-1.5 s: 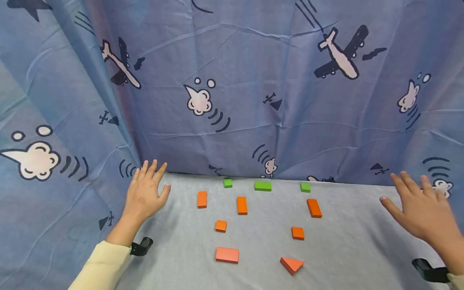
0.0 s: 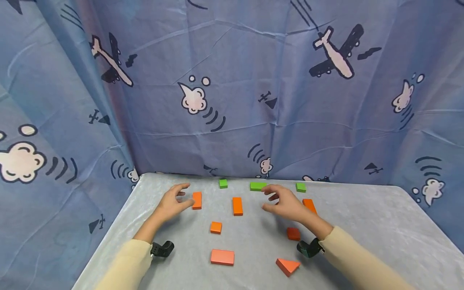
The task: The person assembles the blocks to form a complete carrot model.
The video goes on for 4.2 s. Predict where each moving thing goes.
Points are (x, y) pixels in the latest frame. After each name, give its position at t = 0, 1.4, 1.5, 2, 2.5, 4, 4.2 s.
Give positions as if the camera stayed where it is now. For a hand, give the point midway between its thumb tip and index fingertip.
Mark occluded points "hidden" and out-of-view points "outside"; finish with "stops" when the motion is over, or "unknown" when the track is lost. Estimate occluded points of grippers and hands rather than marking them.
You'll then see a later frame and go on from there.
orange rectangular block: (197, 201) (197, 200) (197, 201) (197, 200) (199, 200) (240, 205) (241, 207)
orange rectangular block: (238, 206) (237, 206) (238, 206) (249, 207) stops
left hand: (200, 192) (205, 199) (206, 199) (205, 200) (208, 199) (249, 205) (250, 206)
right hand: (270, 198) (245, 207) (246, 207) (257, 208) (258, 209) stops

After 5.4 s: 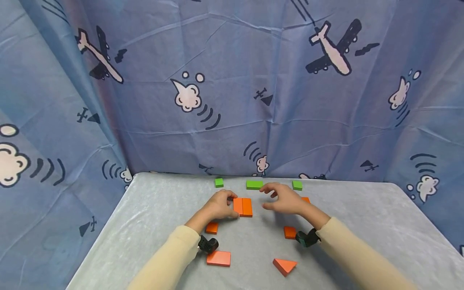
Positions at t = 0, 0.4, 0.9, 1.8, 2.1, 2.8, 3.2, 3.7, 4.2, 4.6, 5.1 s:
orange rectangular block: (306, 201) (306, 201) (306, 201) (306, 206) (295, 204) (262, 204) (258, 206) stops
right hand: (269, 198) (288, 198) (306, 204) (311, 208) (301, 205) (268, 204) (264, 208) (262, 207) (261, 206) (261, 191) (261, 183)

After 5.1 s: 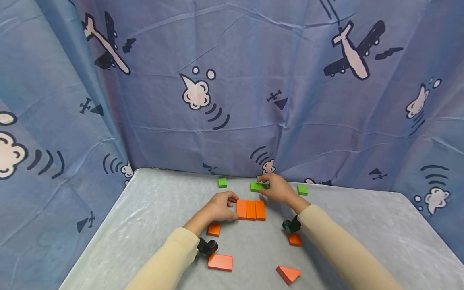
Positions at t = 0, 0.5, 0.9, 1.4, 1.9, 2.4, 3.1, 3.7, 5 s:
green rectangular block: (258, 187) (258, 187) (253, 190) (250, 195) stops
right hand: (266, 186) (266, 186) (262, 189) (258, 194) (258, 196) (257, 196) (258, 196) (271, 205) (287, 196)

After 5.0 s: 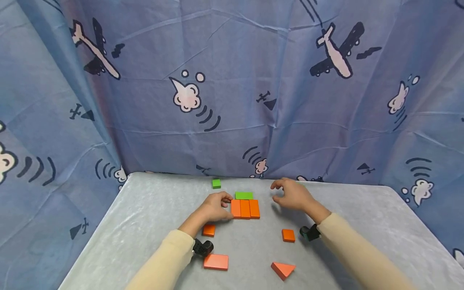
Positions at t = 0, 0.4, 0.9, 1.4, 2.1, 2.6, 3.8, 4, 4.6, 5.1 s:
small green square block: (294, 187) (294, 187) (294, 186) (294, 186) (276, 183) (260, 185) (255, 189) stops
right hand: (280, 194) (291, 188) (298, 187) (300, 187) (281, 184) (267, 186) (262, 190) (262, 190) (264, 201) (264, 208)

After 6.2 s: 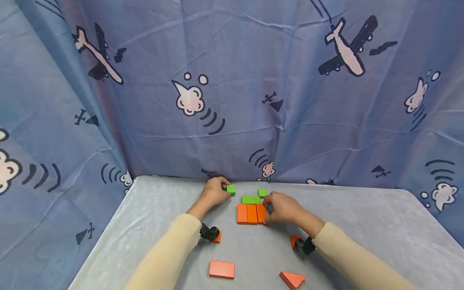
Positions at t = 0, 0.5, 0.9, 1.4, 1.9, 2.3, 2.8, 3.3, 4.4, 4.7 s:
small orange square block: (218, 237) (218, 237) (218, 237) (218, 237) (218, 237) (214, 235) (233, 232) (246, 230) stops
left hand: (238, 189) (244, 192) (244, 193) (240, 195) (229, 225) (223, 237) (243, 232) (254, 232) (252, 229) (252, 229)
right hand: (271, 214) (272, 214) (272, 214) (271, 214) (271, 213) (271, 213) (274, 213) (274, 214) (303, 245) (299, 241)

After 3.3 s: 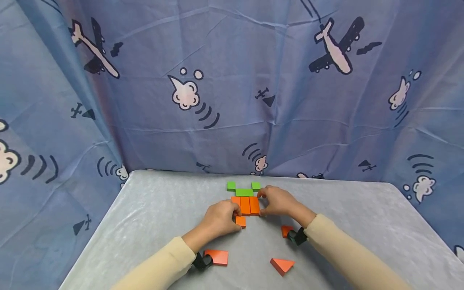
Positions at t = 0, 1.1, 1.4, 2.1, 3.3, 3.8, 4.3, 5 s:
small orange square block: (286, 231) (288, 231) (284, 230) (253, 219) stops
wide salmon-red rectangular block: (217, 258) (217, 258) (217, 258) (217, 258) (217, 258) (217, 258) (216, 257) (224, 248)
left hand: (247, 223) (246, 220) (245, 220) (246, 220) (242, 223) (222, 250) (217, 256) (228, 248)
right hand: (266, 206) (294, 235) (290, 231) (260, 219) (260, 214) (263, 205) stops

